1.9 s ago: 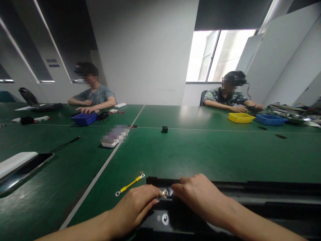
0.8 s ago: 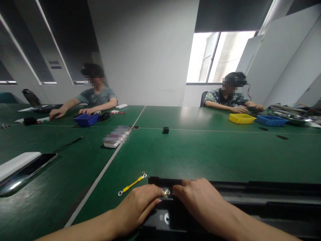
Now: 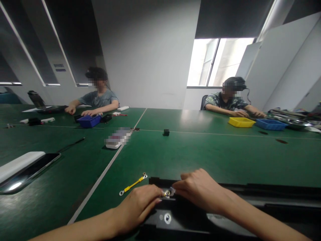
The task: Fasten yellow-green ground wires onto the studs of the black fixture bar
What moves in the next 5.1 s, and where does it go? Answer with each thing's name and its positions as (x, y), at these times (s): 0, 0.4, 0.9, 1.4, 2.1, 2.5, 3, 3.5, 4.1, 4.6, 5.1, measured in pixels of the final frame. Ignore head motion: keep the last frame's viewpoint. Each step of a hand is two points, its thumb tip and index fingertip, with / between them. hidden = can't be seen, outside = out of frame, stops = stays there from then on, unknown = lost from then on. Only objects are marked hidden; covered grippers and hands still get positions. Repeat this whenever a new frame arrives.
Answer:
right hand: (176, 188)/(183, 193) (175, 188)/(178, 191) (177, 189)/(179, 191) (176, 189)/(181, 193) (177, 188)/(182, 195) (180, 190)/(183, 198) (187, 195)/(183, 201) (184, 193)/(185, 201) (178, 188)/(182, 193) (176, 187)/(178, 192) (177, 189)/(183, 195)

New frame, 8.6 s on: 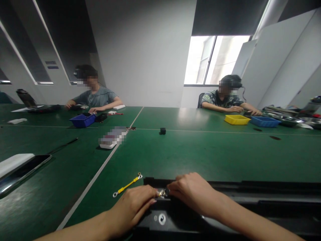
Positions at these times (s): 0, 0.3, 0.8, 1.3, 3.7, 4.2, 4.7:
left hand: (154, 201)/(162, 200) (155, 201)/(162, 200) (154, 202)/(162, 200) (153, 201)/(161, 199) (119, 134)/(120, 130) unknown
right hand: (171, 190)/(178, 196) (172, 190)/(178, 196) (172, 190)/(177, 197) (172, 190)/(177, 195) (170, 189)/(175, 190) stops

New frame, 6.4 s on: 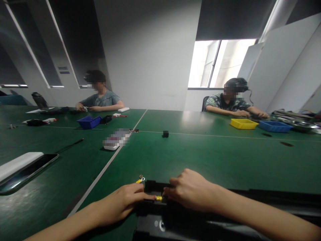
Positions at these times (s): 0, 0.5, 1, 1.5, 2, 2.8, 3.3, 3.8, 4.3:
left hand: (143, 202)/(158, 200) (140, 200)/(158, 199) (137, 203)/(157, 199) (137, 204)/(157, 199) (137, 203)/(157, 200) stops
right hand: (171, 194)/(173, 194) (172, 193)/(175, 192) (172, 194)/(174, 195) (172, 194)/(178, 198) (175, 197)/(177, 203) (173, 194)/(179, 200) (171, 195)/(176, 194) (170, 192)/(176, 191) (171, 194)/(176, 196)

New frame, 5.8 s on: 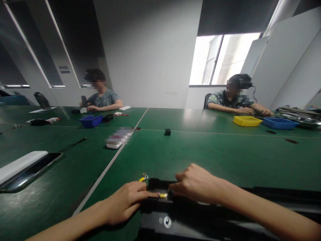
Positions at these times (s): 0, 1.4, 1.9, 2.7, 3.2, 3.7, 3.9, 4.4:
right hand: (174, 192)/(178, 191) (179, 197)/(178, 200) unknown

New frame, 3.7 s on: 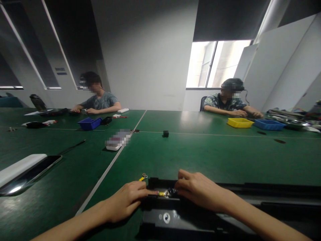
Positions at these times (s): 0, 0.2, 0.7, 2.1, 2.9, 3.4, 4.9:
small metal wrench: (174, 191) (174, 192) (173, 193) (179, 187) (177, 183) (177, 185) (177, 186)
right hand: (179, 192)/(177, 193) (179, 192)/(177, 193) (179, 193)/(179, 199) (186, 188)/(181, 190) (180, 182)/(176, 183) (179, 183)/(177, 182) (182, 187)/(179, 182)

